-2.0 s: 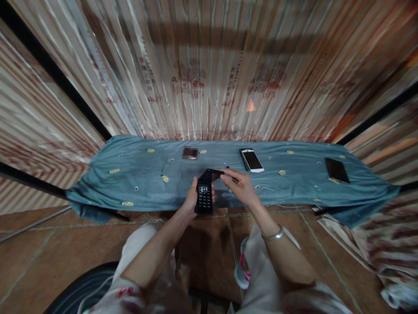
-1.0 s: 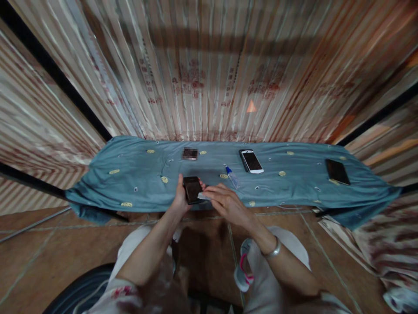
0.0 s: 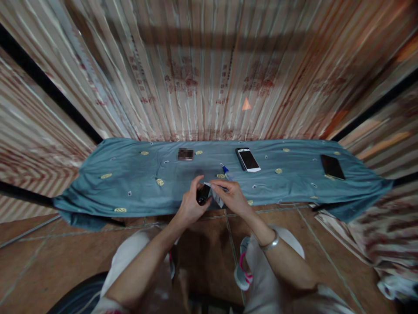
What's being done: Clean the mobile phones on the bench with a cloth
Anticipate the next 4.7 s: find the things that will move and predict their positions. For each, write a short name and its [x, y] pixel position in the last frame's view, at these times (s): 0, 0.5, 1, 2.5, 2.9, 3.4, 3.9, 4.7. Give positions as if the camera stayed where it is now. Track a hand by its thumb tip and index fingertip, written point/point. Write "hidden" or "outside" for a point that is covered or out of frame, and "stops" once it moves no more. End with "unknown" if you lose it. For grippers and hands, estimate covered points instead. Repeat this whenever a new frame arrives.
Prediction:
black flip phone: [203, 194] [204, 197] [204, 198] [200, 198] [201, 196] [199, 197] [198, 191] [192, 203]
small grey-white wiping cloth: [217, 196] [213, 193] hidden hidden [214, 194] [199, 190] [209, 187] [190, 185]
left hand: [211, 200]/[204, 177] [214, 204]/[208, 181] [213, 205]/[208, 182] [205, 205]/[202, 182] [208, 201]/[203, 181] [205, 201]/[201, 180] [207, 193]/[201, 182] [183, 178]/[198, 182]
right hand: [211, 186]/[206, 187] [215, 189]/[208, 189] [215, 193]/[207, 193] [206, 202]/[198, 202] [215, 185]/[209, 182] [205, 196]/[196, 191] [215, 187]/[204, 183] [202, 201]/[188, 184]

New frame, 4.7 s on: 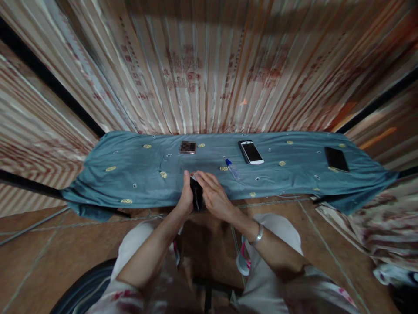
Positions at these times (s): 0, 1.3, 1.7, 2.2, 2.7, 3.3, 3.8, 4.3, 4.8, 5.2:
black flip phone: [197, 194] [196, 182] [186, 176] [195, 172] [204, 163] [207, 165] [205, 158] [198, 158] [197, 160] [201, 161]
small grey-white wiping cloth: [194, 176] [199, 167] [197, 189] [201, 186] [213, 168] [217, 166] [216, 151] [205, 160] [200, 169] [199, 190]
left hand: [186, 169]/[201, 174] [186, 166]/[200, 168] [171, 162]/[187, 162] [181, 162]/[185, 163] [191, 166]/[189, 162] [205, 174]/[196, 167] [207, 169]/[194, 163] [200, 168]/[187, 161] [198, 169]/[187, 162] [193, 166]/[189, 162]
right hand: [206, 192]/[192, 175] [208, 176]/[198, 167] [201, 187]/[194, 175] [199, 181]/[201, 169] [214, 167]/[214, 160] [218, 162]/[219, 158] [210, 166]/[214, 150] [202, 173]/[199, 159] [203, 175]/[195, 170] [200, 185]/[193, 186]

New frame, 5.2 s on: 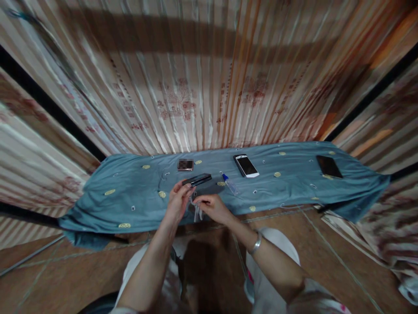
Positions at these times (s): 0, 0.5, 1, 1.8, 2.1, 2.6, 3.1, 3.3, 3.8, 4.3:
black flip phone: [197, 181] [203, 189] [219, 196] [242, 175] [246, 163] [244, 159] stops
small grey-white wiping cloth: [197, 209] [229, 207] hidden hidden hidden hidden hidden [245, 175] [216, 196] [205, 194]
left hand: [190, 185]/[186, 181] [191, 185]/[193, 181] [212, 189]/[210, 181] [222, 186]/[216, 179] [214, 187]/[208, 180] [207, 188]/[202, 182] [208, 188]/[204, 182] [214, 190]/[210, 185] [216, 192]/[216, 192] [202, 188]/[201, 191]
right hand: [199, 204]/[191, 205] [221, 190]/[215, 190] [216, 209]/[218, 196] [240, 181]/[247, 178] [244, 167]/[254, 166] [241, 163]/[251, 162] [243, 160]/[252, 158] [242, 164]/[240, 159] [221, 184]/[214, 176] [223, 182]/[225, 175]

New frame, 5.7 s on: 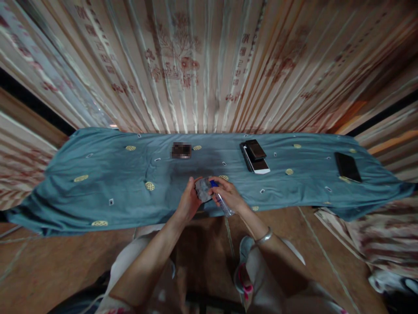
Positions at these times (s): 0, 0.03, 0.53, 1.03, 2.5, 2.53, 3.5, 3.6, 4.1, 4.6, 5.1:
small grey-white wiping cloth: [203, 189] [203, 189] [203, 190] [205, 188] [221, 187] [221, 187] [222, 174] [225, 173] [203, 190] [202, 193] [202, 194]
clear spray bottle with blue cap: [221, 198] [221, 198] [220, 199] [230, 189] [235, 180] stops
small brown checkered phone: [182, 151] [182, 151] [182, 151] [182, 151] [182, 149] [182, 149] [203, 188] [203, 189] [196, 188] [197, 192] [198, 195]
left hand: [192, 177]/[203, 178] [192, 177]/[203, 178] [192, 177]/[204, 179] [189, 176]/[201, 179] [182, 157]/[181, 142] [182, 157]/[180, 143] [205, 198]/[194, 172] [205, 198]/[194, 172] [199, 197]/[186, 170] unknown
right hand: [212, 188]/[209, 180] [212, 189]/[209, 180] [211, 189]/[208, 181] [221, 181]/[222, 168] [226, 179]/[219, 176] [226, 179]/[220, 176] [230, 168]/[227, 166] [230, 169]/[224, 165] [190, 215]/[188, 189] [195, 219]/[189, 195] [196, 208]/[196, 182]

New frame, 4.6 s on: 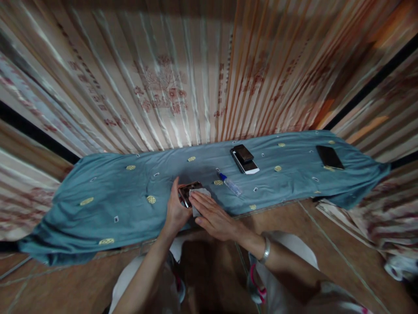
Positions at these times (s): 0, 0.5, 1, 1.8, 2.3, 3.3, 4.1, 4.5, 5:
small brown checkered phone: [194, 197] [195, 200] [186, 193] [196, 197] [189, 201] [186, 196] [194, 201] [185, 195] [195, 200]
right hand: [195, 222]/[187, 200] [195, 212]/[193, 188] [198, 215]/[192, 193] [191, 221]/[185, 199] [196, 207]/[187, 192] [194, 202]/[191, 194] [194, 197]/[191, 186] [191, 206]/[188, 191] [194, 196]/[193, 186]

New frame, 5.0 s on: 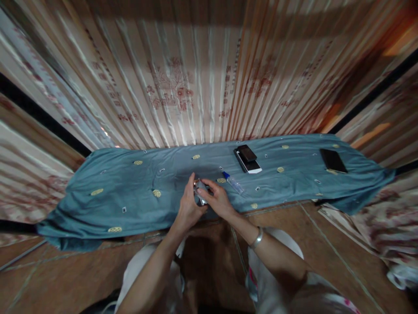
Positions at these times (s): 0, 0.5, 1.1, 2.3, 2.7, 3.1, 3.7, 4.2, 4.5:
small grey-white wiping cloth: [202, 191] [196, 195] [199, 200] [199, 200] [201, 202] [204, 199] [209, 196] stops
small brown checkered phone: [199, 194] [193, 195] [193, 198] [191, 200] [192, 198] [192, 195] stops
left hand: [205, 203]/[193, 174] [206, 205]/[196, 181] [208, 209]/[199, 188] [207, 210]/[198, 190] [205, 209]/[197, 190] [199, 200]/[191, 186] [183, 186]/[193, 187] [189, 188]/[199, 188] [185, 186]/[201, 191]
right hand: [199, 190]/[198, 182] [196, 200]/[193, 189] [198, 204]/[196, 197] [201, 206]/[197, 201] [201, 205]/[198, 204] [203, 204]/[199, 200] [207, 196]/[202, 192] stops

